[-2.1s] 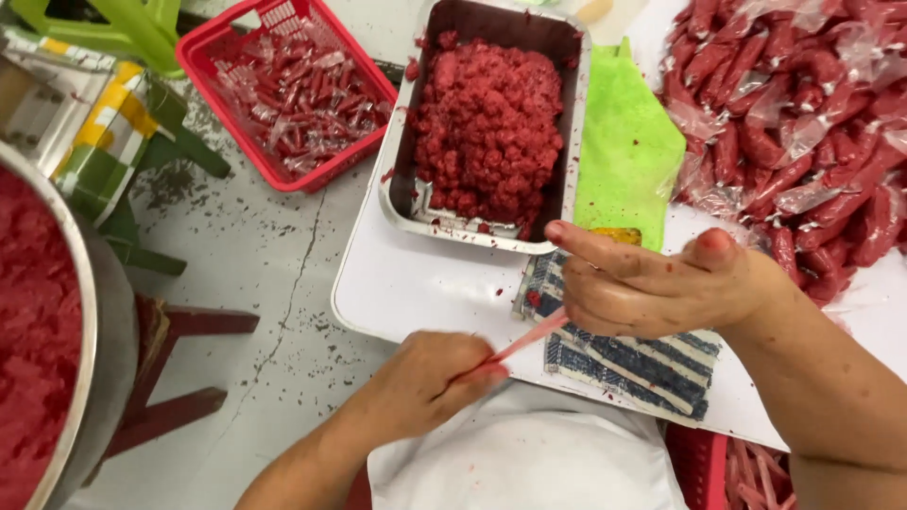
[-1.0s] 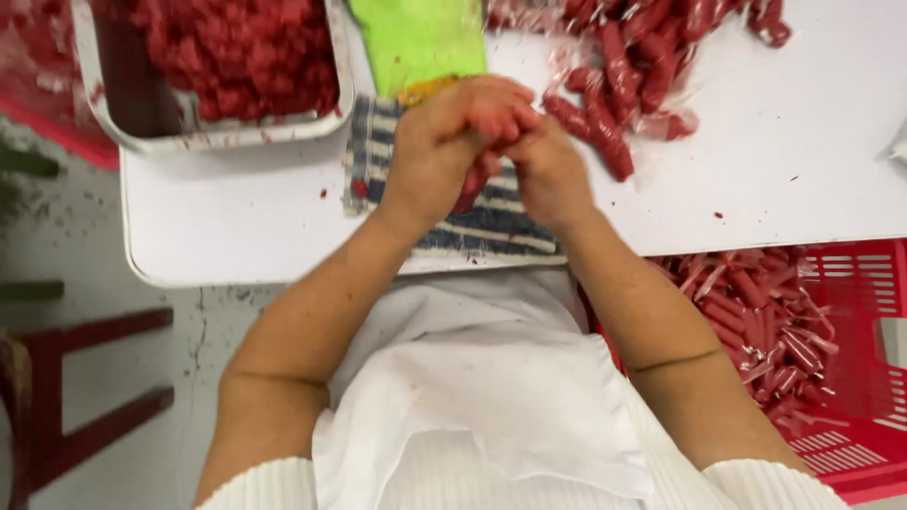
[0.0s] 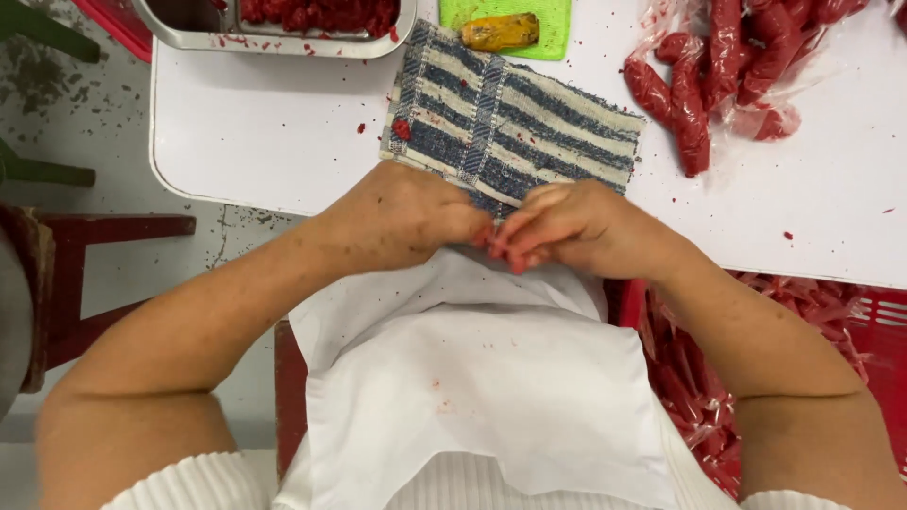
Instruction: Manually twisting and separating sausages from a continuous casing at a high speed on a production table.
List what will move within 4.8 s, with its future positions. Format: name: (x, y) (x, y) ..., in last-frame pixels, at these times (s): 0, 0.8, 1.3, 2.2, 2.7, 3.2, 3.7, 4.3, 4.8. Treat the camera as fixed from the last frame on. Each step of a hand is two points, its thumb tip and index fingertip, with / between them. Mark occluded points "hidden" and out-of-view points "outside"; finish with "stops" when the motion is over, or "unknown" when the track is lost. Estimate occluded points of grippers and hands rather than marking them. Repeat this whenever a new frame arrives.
red sausage in clear casing: (499, 244) (488, 106) (499, 162) (496, 172) (739, 361) hidden hidden hidden hidden
red sausage in clear casing: (690, 127) (690, 127) (690, 127) (690, 127) (704, 137) (590, 163) (548, 114) (517, 180) (446, 193)
left hand: (480, 223)/(473, 227) (508, 162)/(499, 190) (504, 184)/(491, 147) (510, 171)/(513, 167) (657, 139)/(710, 138) (580, 170)/(617, 166) (571, 136)/(571, 80) (534, 190)/(490, 198) (442, 201)/(423, 215)
right hand: (519, 251)/(508, 255) (536, 132)/(515, 144) (517, 172)/(501, 171) (497, 167)/(510, 136) (707, 359)/(730, 363) (669, 175)/(600, 132) (728, 33)/(633, 6) (548, 148)/(567, 178) (461, 151)/(488, 148)

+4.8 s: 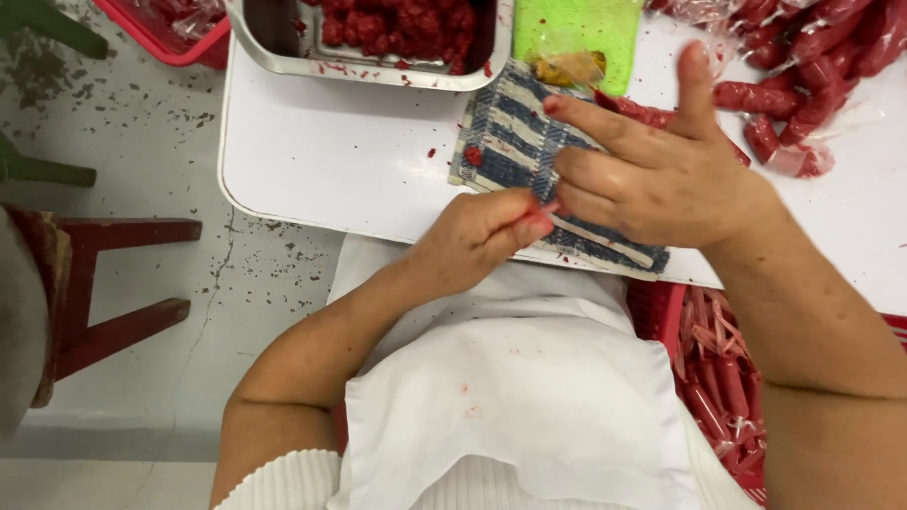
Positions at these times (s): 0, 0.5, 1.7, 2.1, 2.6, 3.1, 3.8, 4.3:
red sausage in clear casing: (530, 221) (405, 255) (456, 171) (576, 238) (573, 168) (575, 218) (587, 186) (599, 241)
left hand: (541, 232)/(511, 242) (424, 254)/(426, 274) (499, 157)/(513, 153) (541, 280)/(530, 288) (607, 199)/(612, 217) (584, 212)/(572, 227) (585, 233)/(569, 188) (611, 250)/(612, 254)
right hand: (558, 185)/(577, 181) outside (562, 208)/(579, 203) (594, 283)/(568, 288) (624, 173)/(623, 174) (597, 196)/(592, 214) (576, 185)/(587, 167) (597, 269)/(566, 199)

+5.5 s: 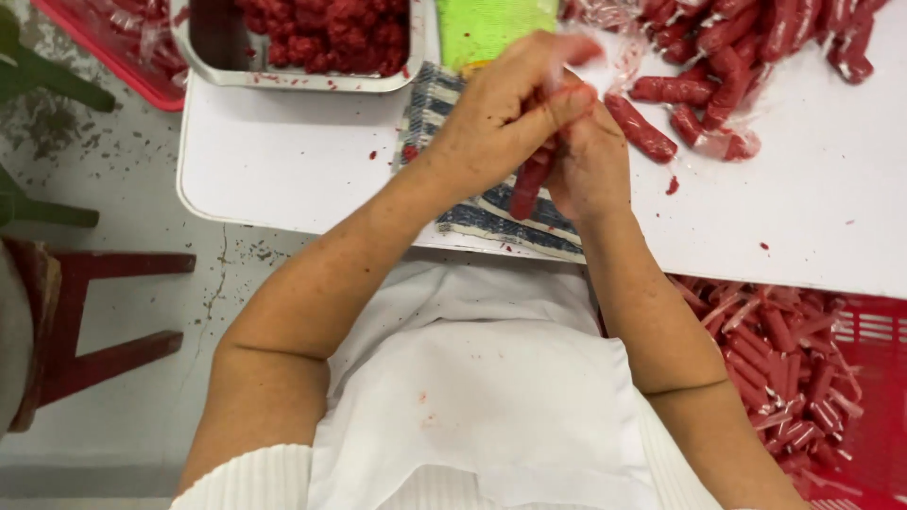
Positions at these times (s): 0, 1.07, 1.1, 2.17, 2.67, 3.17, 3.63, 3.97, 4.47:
red sausage in clear casing: (533, 173) (487, 159) (494, 152) (550, 145) (483, 174) (469, 189) (483, 197) (462, 187) (439, 223)
left hand: (579, 88)/(587, 64) outside outside (464, 138)/(462, 89) outside unknown
right hand: (550, 107)/(561, 116) (525, 114)/(532, 125) (533, 104)/(540, 113) (600, 126)/(595, 146) (537, 142)/(524, 182) (521, 148)/(509, 188) (490, 198)/(475, 199) (480, 193)/(452, 184) (461, 261)/(443, 278)

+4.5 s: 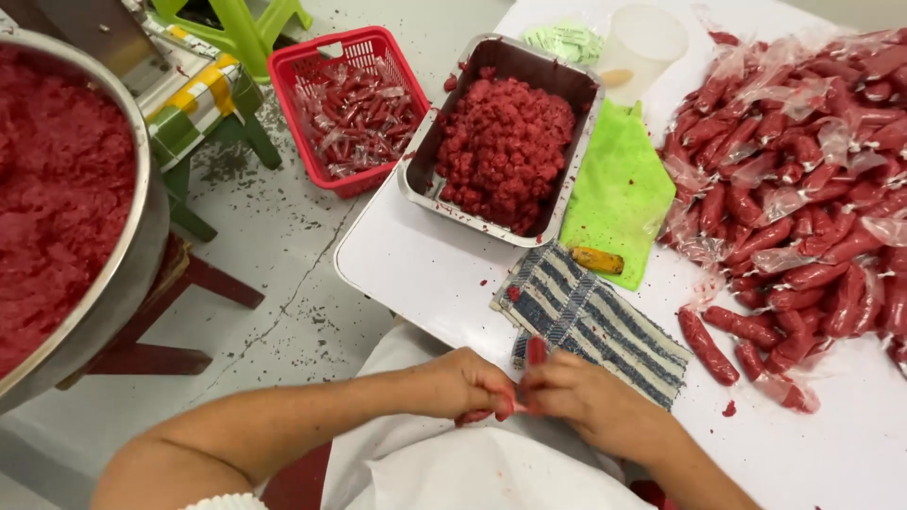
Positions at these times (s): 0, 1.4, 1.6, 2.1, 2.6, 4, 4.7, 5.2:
red sausage in clear casing: (536, 357) (588, 346) (581, 382) (590, 348) (591, 375) hidden hidden hidden
red sausage in clear casing: (707, 346) (707, 346) (707, 346) (707, 346) (707, 346) (726, 320) (778, 427) hidden
left hand: (504, 399)/(508, 413) (588, 355)/(583, 353) (579, 407)/(595, 363) (581, 382)/(593, 359) (597, 380)/(598, 384) outside outside (259, 197)/outside
right hand: (550, 396)/(528, 403) (615, 366)/(591, 366) (608, 385)/(586, 376) (597, 346)/(597, 340) (594, 373)/(586, 334) (712, 328)/(723, 314) outside/(872, 452) unknown

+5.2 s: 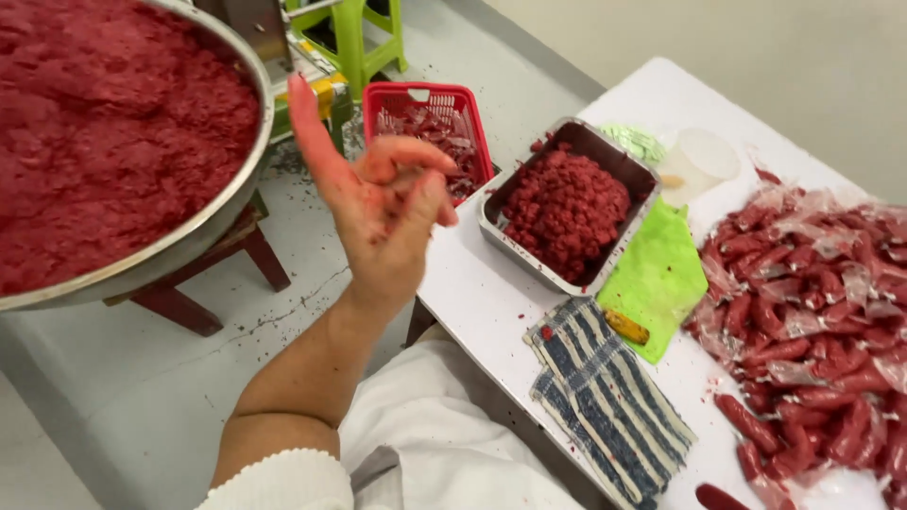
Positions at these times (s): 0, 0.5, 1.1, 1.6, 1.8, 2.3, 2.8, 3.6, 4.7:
red sausage in clear casing: hidden hidden (599, 385) (565, 334) (548, 317) (525, 291) (524, 273) (502, 278) (652, 387)
left hand: (436, 170)/(303, 98) (448, 188)/(366, 102) (599, 417)/(604, 368) (576, 358)/(546, 348) (562, 342)/(529, 335) (535, 338)/(528, 321) (520, 325)/(539, 327) (521, 273)/(512, 294) (741, 334)/(739, 356)

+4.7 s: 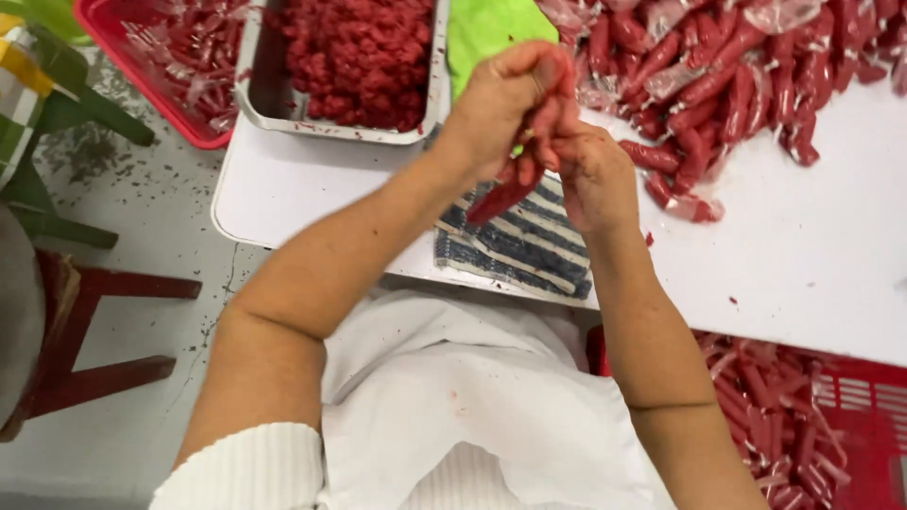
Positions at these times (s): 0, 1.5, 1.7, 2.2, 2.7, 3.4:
red sausage in clear casing: (503, 195) (495, 295) (494, 195) (488, 224) (489, 221) (516, 211)
left hand: (568, 71)/(576, 100) (500, 271)/(508, 270) (532, 219)/(538, 239) (504, 206)/(495, 227) (505, 244)/(479, 219) (508, 225)/(520, 199)
right hand: (555, 166)/(550, 172) (548, 287)/(548, 290) (550, 194)/(548, 197) (515, 212)/(506, 214) (498, 232)/(485, 219) (495, 220)/(534, 186)

